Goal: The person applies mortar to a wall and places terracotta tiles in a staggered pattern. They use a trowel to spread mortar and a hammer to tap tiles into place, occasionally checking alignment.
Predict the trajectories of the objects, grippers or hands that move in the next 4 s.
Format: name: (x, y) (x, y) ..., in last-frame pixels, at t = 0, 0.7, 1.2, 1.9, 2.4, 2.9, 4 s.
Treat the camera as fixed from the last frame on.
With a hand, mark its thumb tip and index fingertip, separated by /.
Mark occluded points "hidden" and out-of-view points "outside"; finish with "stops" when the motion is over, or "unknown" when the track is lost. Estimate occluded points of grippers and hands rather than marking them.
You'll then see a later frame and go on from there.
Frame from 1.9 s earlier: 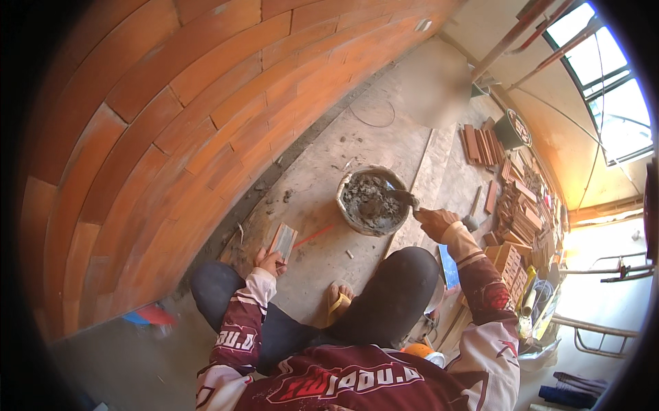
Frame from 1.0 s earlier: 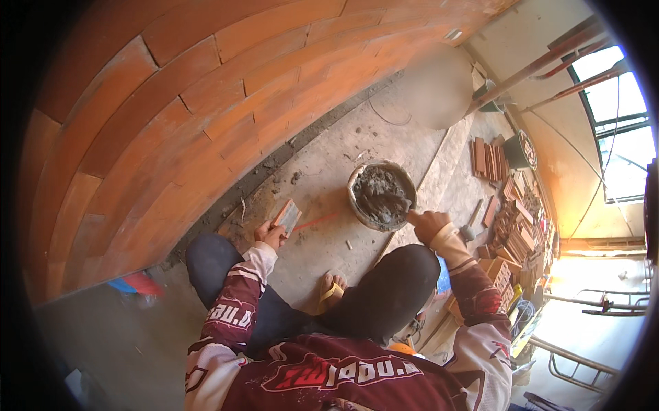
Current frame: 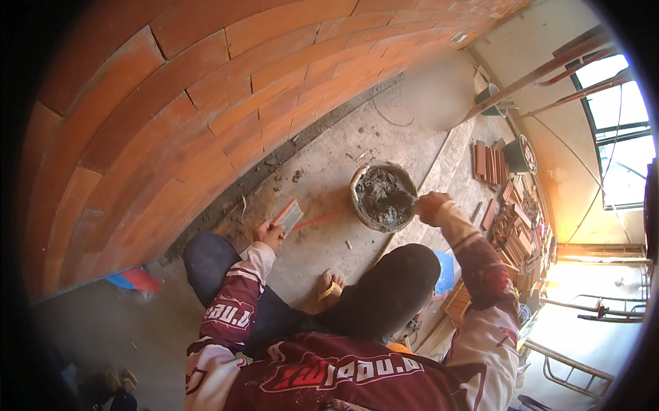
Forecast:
wooden-handled mortar trowel: (406, 199) (413, 195) (396, 211) (403, 208) (398, 215) (397, 220) (431, 182)
short terracotta tile: (288, 217) (286, 218) (285, 219) (281, 219) (284, 220) (311, 206) (418, 170)
left hand: (281, 225)/(280, 226) (278, 227)/(278, 227) (277, 227)/(277, 228) (272, 227)/(273, 226) (272, 226)/(274, 225) (298, 212)/(300, 214) (423, 164)/(421, 167)
right hand: (420, 214)/(418, 214) (431, 209)/(429, 207) (407, 213)/(420, 223) (415, 230)/(414, 226) (410, 222)/(411, 232) (412, 232)/(409, 245) (411, 226)/(432, 217)

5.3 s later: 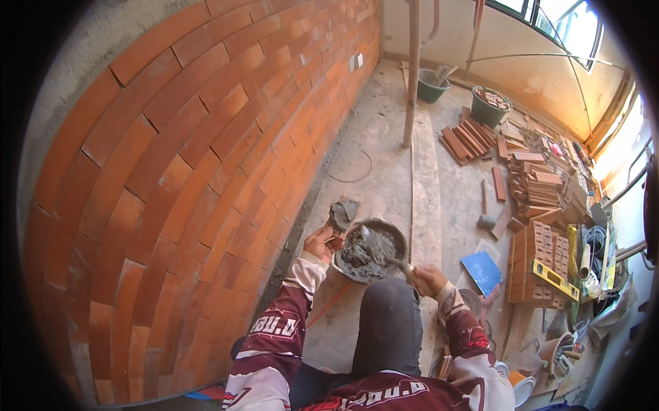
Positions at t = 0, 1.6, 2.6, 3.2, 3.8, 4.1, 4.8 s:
short terracotta tile: (342, 217) (312, 226) (283, 249) (264, 264) (79, 303) hidden hidden
left hand: (330, 230)/(334, 227) (299, 238)/(303, 234) (276, 270)/(275, 258) (254, 281)/(261, 270) (83, 352)/(102, 324) unknown
right hand: (416, 268)/(413, 279) (413, 259)/(416, 249) (406, 267)/(413, 267) (336, 248)/(332, 236) (39, 253)/(84, 231) unknown

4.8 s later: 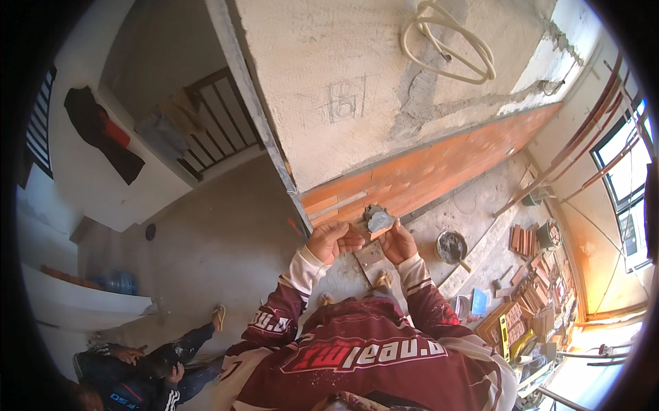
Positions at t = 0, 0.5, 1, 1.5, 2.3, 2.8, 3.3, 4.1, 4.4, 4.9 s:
short terracotta tile: (376, 222) (376, 221) (382, 193) (373, 205) (406, 255) (423, 252) (430, 259) (450, 251) stops
left hand: (345, 226)/(356, 227) (334, 233)/(352, 226) (354, 209)/(366, 190) (354, 219)/(354, 201) (385, 248)/(391, 252) (416, 254)/(416, 255) (426, 260)/(424, 262) (448, 250)/(446, 251) (447, 250)/(445, 252) (443, 252)/(442, 255)
right hand: (398, 221)/(384, 214) (406, 211)/(383, 196) (399, 206)/(412, 182) (393, 214)/(391, 198) (431, 260)/(420, 240) (445, 280)/(448, 279) (455, 276)/(455, 277) (462, 282)/(465, 279) stops

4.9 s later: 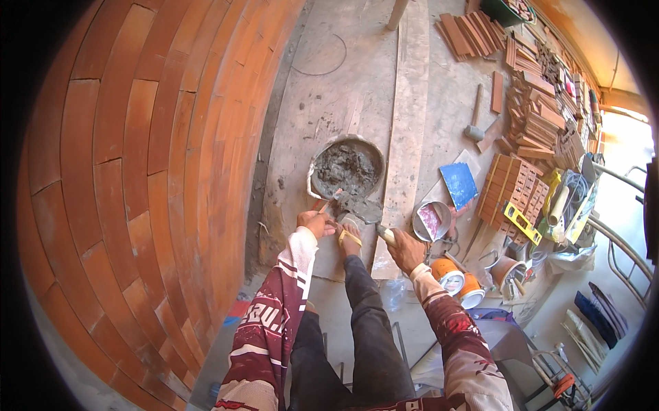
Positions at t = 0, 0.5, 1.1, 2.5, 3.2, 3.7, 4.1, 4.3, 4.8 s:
wooden-handled mortar trowel: (369, 215) (366, 224) (375, 221) (364, 229) (358, 213) (354, 202) stops
short terracotta tile: (335, 204) (338, 213) (333, 203) (330, 199) (292, 259) outside outside outside (174, 410)
left hand: (327, 214)/(330, 216) (328, 217)/(332, 217) (316, 216)/(321, 215) (317, 214)/(325, 215) (278, 282)/(285, 277) outside/(214, 407) outside outside outside
right hand: (389, 243)/(392, 230) (385, 255)/(387, 241) (388, 266)/(393, 252) (377, 265)/(382, 251) (331, 212)/(330, 190) outside/(177, 393) outside/(181, 410) outside/(173, 407) outside/(166, 397)

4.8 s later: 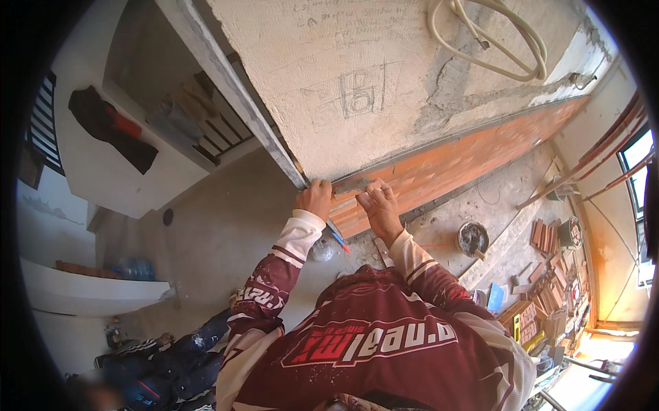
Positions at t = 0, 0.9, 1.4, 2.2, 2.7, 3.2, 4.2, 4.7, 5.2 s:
short terracotta tile: (351, 189) (331, 177) (330, 180) (324, 185) (321, 187) (323, 189) (327, 193) (326, 191) (323, 188)
left hand: (322, 192)/(323, 189) (322, 190)/(321, 191) (322, 189)/(320, 185) (313, 192)/(310, 185) (311, 194)/(309, 186) (319, 194)/(300, 196) (318, 197)/(301, 191) stops
right hand: (373, 190)/(376, 181) (359, 176)/(359, 175) (352, 181)/(356, 176) (351, 184)/(350, 182) (347, 185)/(347, 184) (351, 182)/(350, 185) (350, 185)/(351, 185) (357, 186)/(358, 184) (361, 186)/(361, 181)

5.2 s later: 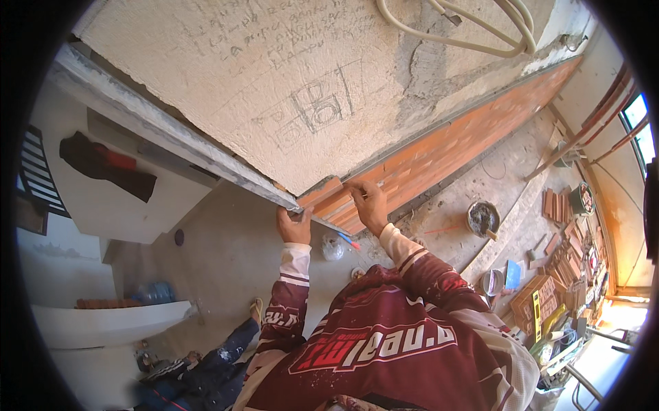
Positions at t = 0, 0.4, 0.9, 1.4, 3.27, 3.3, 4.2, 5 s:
short terracotta tile: (319, 192) (323, 190) (324, 191) (292, 184) hidden hidden hidden hidden
left hand: (311, 207)/(292, 200) (313, 204)/(296, 200) (312, 204)/(296, 201) (334, 284)/(328, 271) (490, 185)/(488, 188) (493, 187)/(491, 189) (563, 192)/(559, 192) (570, 186)/(568, 191)
right hand: (352, 190)/(351, 184) (344, 185)/(345, 184) (342, 185)/(344, 185) (428, 289)/(430, 288) (495, 289)/(487, 293) (500, 287)/(492, 290) (568, 248)/(566, 252) (579, 172)/(580, 173)

